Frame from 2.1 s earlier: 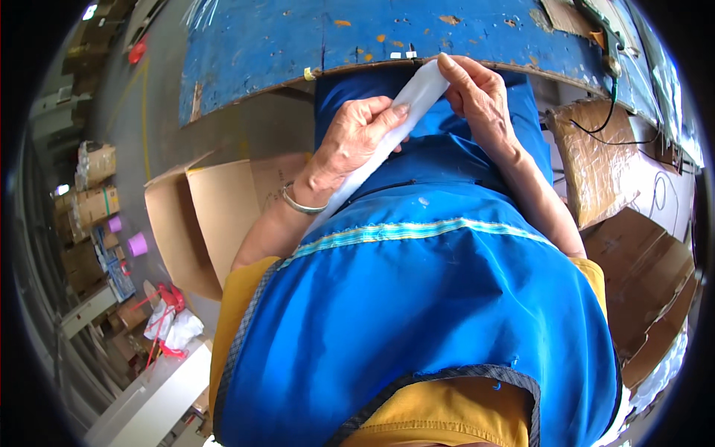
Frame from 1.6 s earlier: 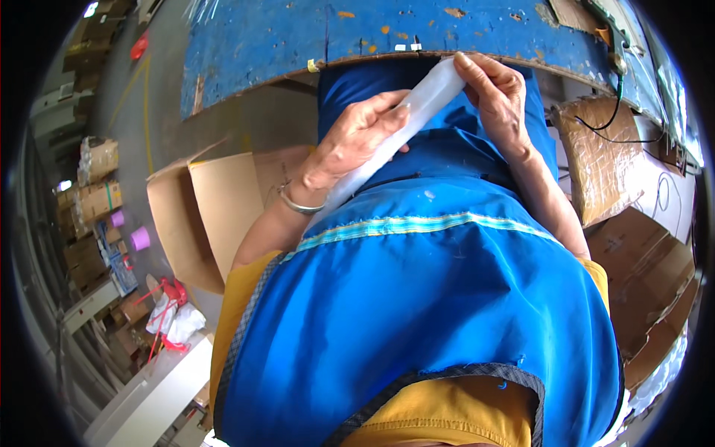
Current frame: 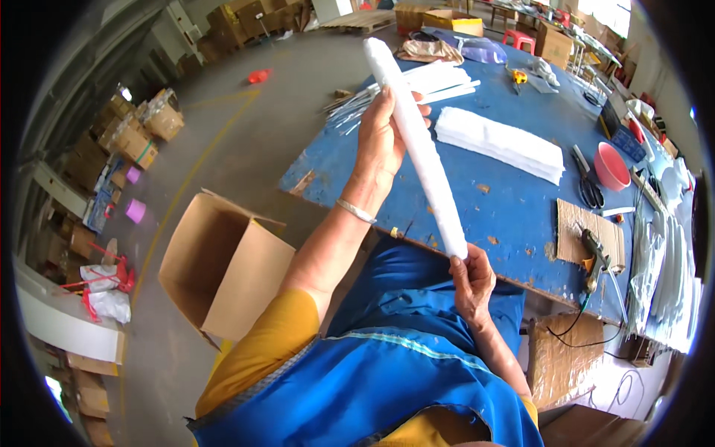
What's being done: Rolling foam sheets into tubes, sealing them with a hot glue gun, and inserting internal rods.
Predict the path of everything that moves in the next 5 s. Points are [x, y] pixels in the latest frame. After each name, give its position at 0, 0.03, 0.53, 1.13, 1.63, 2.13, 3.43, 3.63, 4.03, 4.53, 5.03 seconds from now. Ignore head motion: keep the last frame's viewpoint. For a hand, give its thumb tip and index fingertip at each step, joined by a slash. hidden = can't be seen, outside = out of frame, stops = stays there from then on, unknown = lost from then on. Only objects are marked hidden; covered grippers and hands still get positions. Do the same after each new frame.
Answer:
white foam tube with wire rod: [418, 145] [419, 146] [427, 157] [444, 168] [441, 150] [435, 132] [489, 188] [498, 189] [494, 182] [499, 173] [498, 168]
left hand: [386, 86]/[407, 88] [386, 88]/[407, 89] [405, 100]/[411, 109] [462, 202]/[471, 203] [469, 228]/[475, 228] [465, 212]/[472, 213] [482, 130]/[489, 140] [494, 144]/[500, 157] [494, 177]/[506, 190] [500, 233]/[513, 259] [502, 216]/[511, 246]
right hand: [453, 257]/[459, 247] [453, 257]/[459, 247] [460, 263]/[467, 251] [460, 261]/[466, 252] [460, 262]/[466, 251] [463, 261]/[458, 253] [499, 316]/[490, 312] [501, 316]/[493, 311] [499, 312]/[486, 312] [488, 306]/[475, 307] [485, 301]/[481, 291]

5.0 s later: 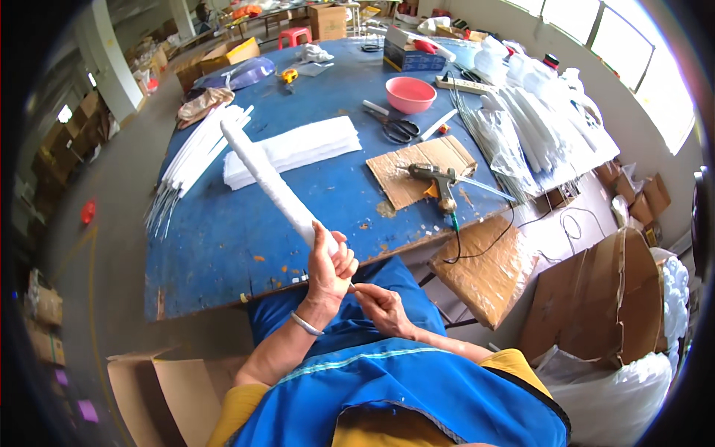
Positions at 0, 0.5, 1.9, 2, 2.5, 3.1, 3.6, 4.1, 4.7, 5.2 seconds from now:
white foam tube with wire rod: [276, 189] [284, 193] [474, 126] [492, 124] [547, 114] [563, 108] [546, 104] hidden hidden hidden
right hand: [357, 294]/[349, 289] [361, 291]/[355, 286] [506, 206]/[503, 203] [527, 199]/[526, 197] [564, 172]/[563, 171] [570, 158]/[569, 158] [537, 154]/[537, 144] [397, 221]/[397, 211] [399, 218]/[399, 215] [399, 221]/[398, 217]

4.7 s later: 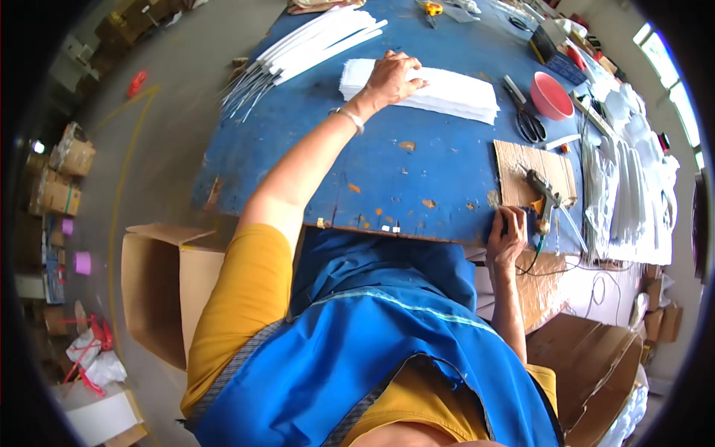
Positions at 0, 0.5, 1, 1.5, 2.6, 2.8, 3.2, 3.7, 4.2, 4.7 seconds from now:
white foam sheet: [427, 86] [425, 84] [424, 85] [424, 62] [413, 209] [413, 220] [415, 221] [408, 213] [393, 223] [407, 164]
left hand: [426, 81]/[415, 67] [424, 100]/[411, 88] [427, 93]/[417, 90] [422, 51]/[414, 51] [403, 205]/[413, 191] [409, 213]/[419, 199] [408, 216]/[418, 203] [393, 207]/[400, 194] [390, 213]/[383, 209] [412, 193]/[407, 176]
right hand: [500, 213]/[501, 210] [498, 215]/[500, 212] [497, 217]/[500, 212] [498, 217]/[500, 213] [431, 208]/[436, 200] [427, 205]/[430, 199] [447, 208]/[443, 211] [477, 314]/[476, 307] [415, 197]/[396, 188] [474, 189]/[466, 176]

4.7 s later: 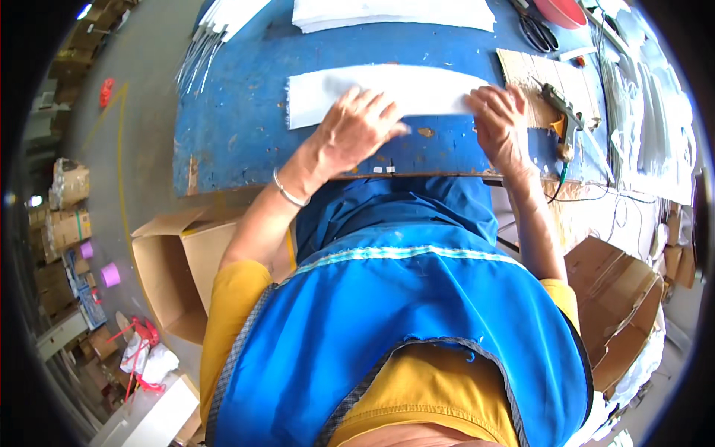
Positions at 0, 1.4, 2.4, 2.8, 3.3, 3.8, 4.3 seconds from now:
thin white foam-covered rod: hidden hidden outside [372, 72] [395, 111] [388, 118] [388, 123]
left hand: [402, 124]/[392, 104] [281, 54]/[268, 49] [273, 17]/[269, 13] [332, 83]/[336, 69] [351, 119]/[356, 103] [343, 126]/[335, 96] [323, 131]/[309, 112]
right hand: [479, 110]/[467, 95] [450, 148]/[458, 118] [449, 149]/[460, 127] [458, 147]/[463, 134] [457, 145]/[469, 126] [452, 126]/[451, 104] [449, 133]/[447, 111]

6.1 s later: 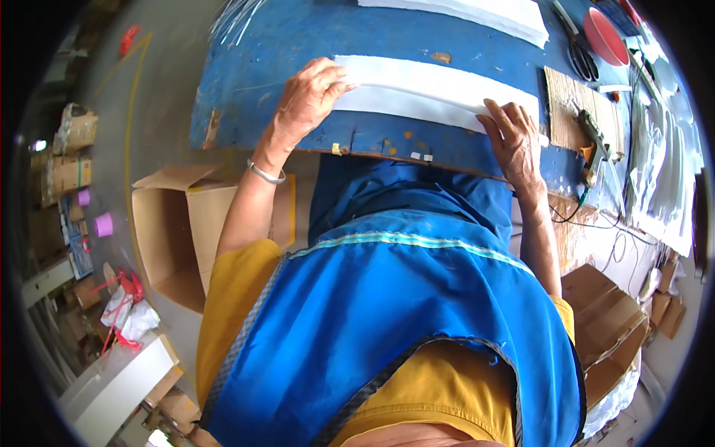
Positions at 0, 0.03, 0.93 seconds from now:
left hand: [353, 86]/[347, 72] [352, 86]/[347, 74] [338, 90]/[334, 78]
right hand: [484, 118]/[487, 101] [483, 118]/[487, 101] [469, 109]/[471, 91]

